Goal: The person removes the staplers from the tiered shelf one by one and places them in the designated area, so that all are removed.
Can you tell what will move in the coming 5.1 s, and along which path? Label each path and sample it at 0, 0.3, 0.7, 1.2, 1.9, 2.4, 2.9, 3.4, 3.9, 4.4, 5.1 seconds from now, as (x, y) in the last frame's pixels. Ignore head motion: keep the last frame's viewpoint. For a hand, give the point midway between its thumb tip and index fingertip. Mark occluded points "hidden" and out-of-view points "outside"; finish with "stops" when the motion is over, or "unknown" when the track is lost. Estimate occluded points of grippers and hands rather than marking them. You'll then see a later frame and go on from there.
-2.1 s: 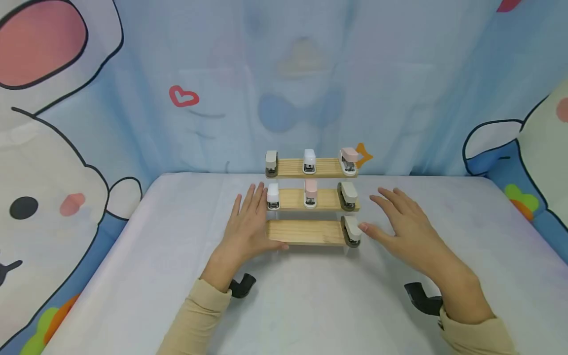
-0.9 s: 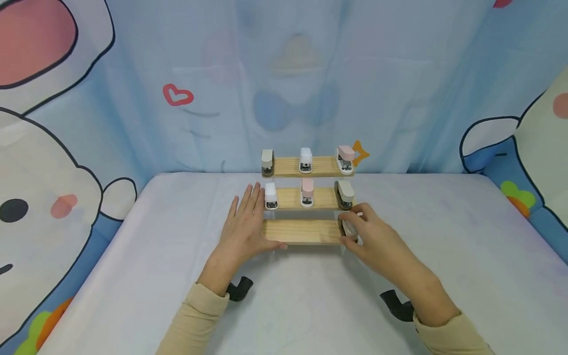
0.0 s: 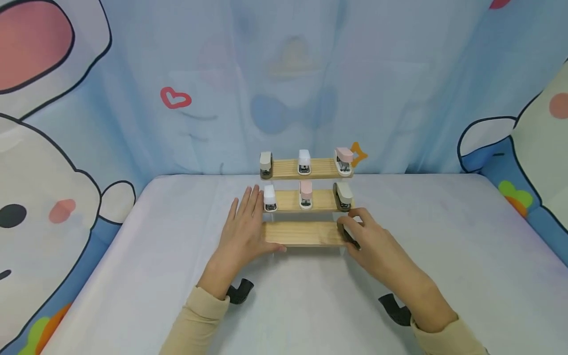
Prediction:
grey-green mini stapler: (350, 232) (358, 232) (377, 220) (376, 215) (371, 208) (371, 212) stops
right hand: (356, 232) (364, 229) (382, 217) (384, 212) (379, 208) (380, 212) (382, 196) (380, 191) (351, 195) (348, 197) (356, 196)

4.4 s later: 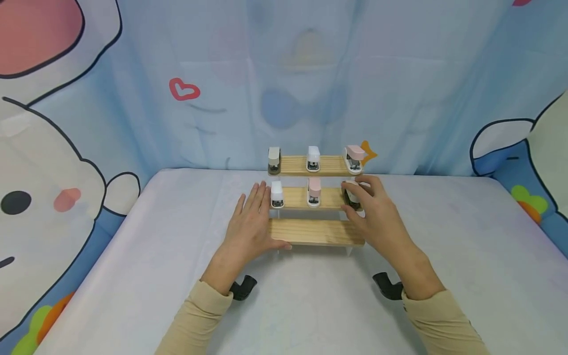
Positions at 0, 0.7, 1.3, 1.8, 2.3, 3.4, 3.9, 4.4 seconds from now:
grey-green mini stapler: (351, 195) (356, 195) (362, 196) (373, 193) (390, 191) (407, 199) (407, 203) (405, 207)
right hand: (357, 196) (366, 196) (371, 196) (381, 194) (398, 191) (414, 198) (414, 202) (413, 206)

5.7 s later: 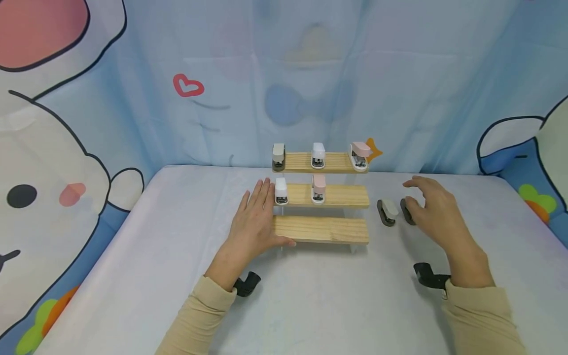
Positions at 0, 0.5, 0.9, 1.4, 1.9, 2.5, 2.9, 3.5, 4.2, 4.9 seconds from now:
pink mini stapler: (319, 188) (319, 188) (319, 188) (319, 188) (319, 188) (318, 190) (320, 190) (323, 192) (338, 190) (363, 192)
right hand: (418, 191) (406, 185) (392, 185) (369, 184) (344, 187) (328, 190) (330, 192) (335, 191) (346, 189) (370, 191)

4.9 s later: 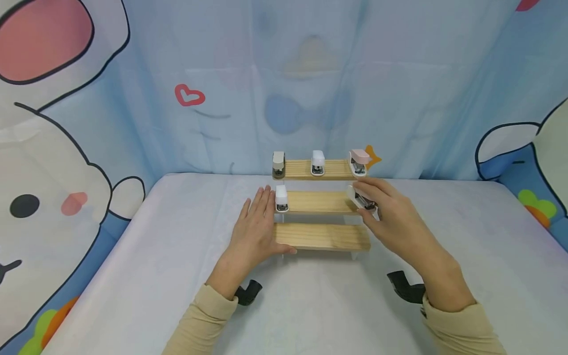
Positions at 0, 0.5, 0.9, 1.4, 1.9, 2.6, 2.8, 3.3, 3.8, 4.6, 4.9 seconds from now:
pink mini stapler: (363, 198) (384, 195) (402, 195) (417, 195) (429, 199) (441, 205) (439, 209) (433, 215) (433, 217) hidden hidden
right hand: (370, 197) (391, 195) (408, 195) (421, 196) (433, 198) (445, 202) (444, 207) (443, 211) (442, 210) (428, 192) (410, 193)

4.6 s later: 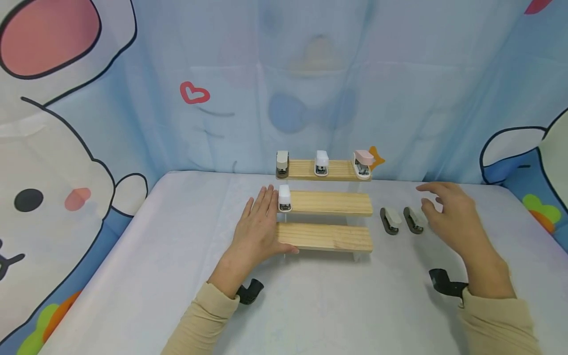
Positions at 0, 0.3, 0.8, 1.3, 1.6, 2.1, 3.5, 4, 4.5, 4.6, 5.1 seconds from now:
white mini stapler: (284, 198) (284, 198) (284, 198) (284, 198) (284, 198) (284, 198) (295, 204) (307, 202) (329, 203) (333, 203) (354, 206)
right hand: (432, 194) (414, 195) (390, 200) (357, 204) (334, 202) (311, 201) (304, 202) (315, 200) (338, 201) (341, 201) (362, 204)

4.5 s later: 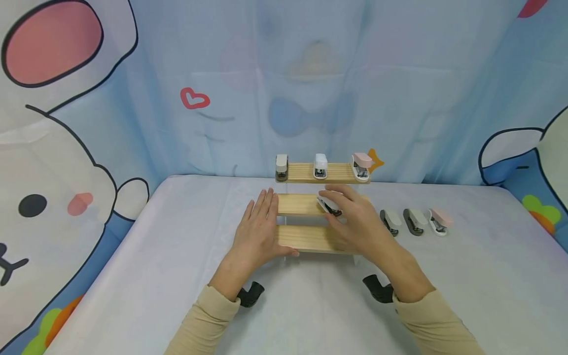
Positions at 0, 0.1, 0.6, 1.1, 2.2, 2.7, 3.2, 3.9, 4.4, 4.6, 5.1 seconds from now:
white mini stapler: (328, 205) (332, 205) (353, 208) (374, 211) (402, 226) (410, 234) (405, 242) (401, 250) stops
right hand: (337, 203) (340, 203) (360, 206) (380, 207) (409, 220) (412, 227) (406, 237) (405, 247) (402, 247) (401, 244) (407, 224)

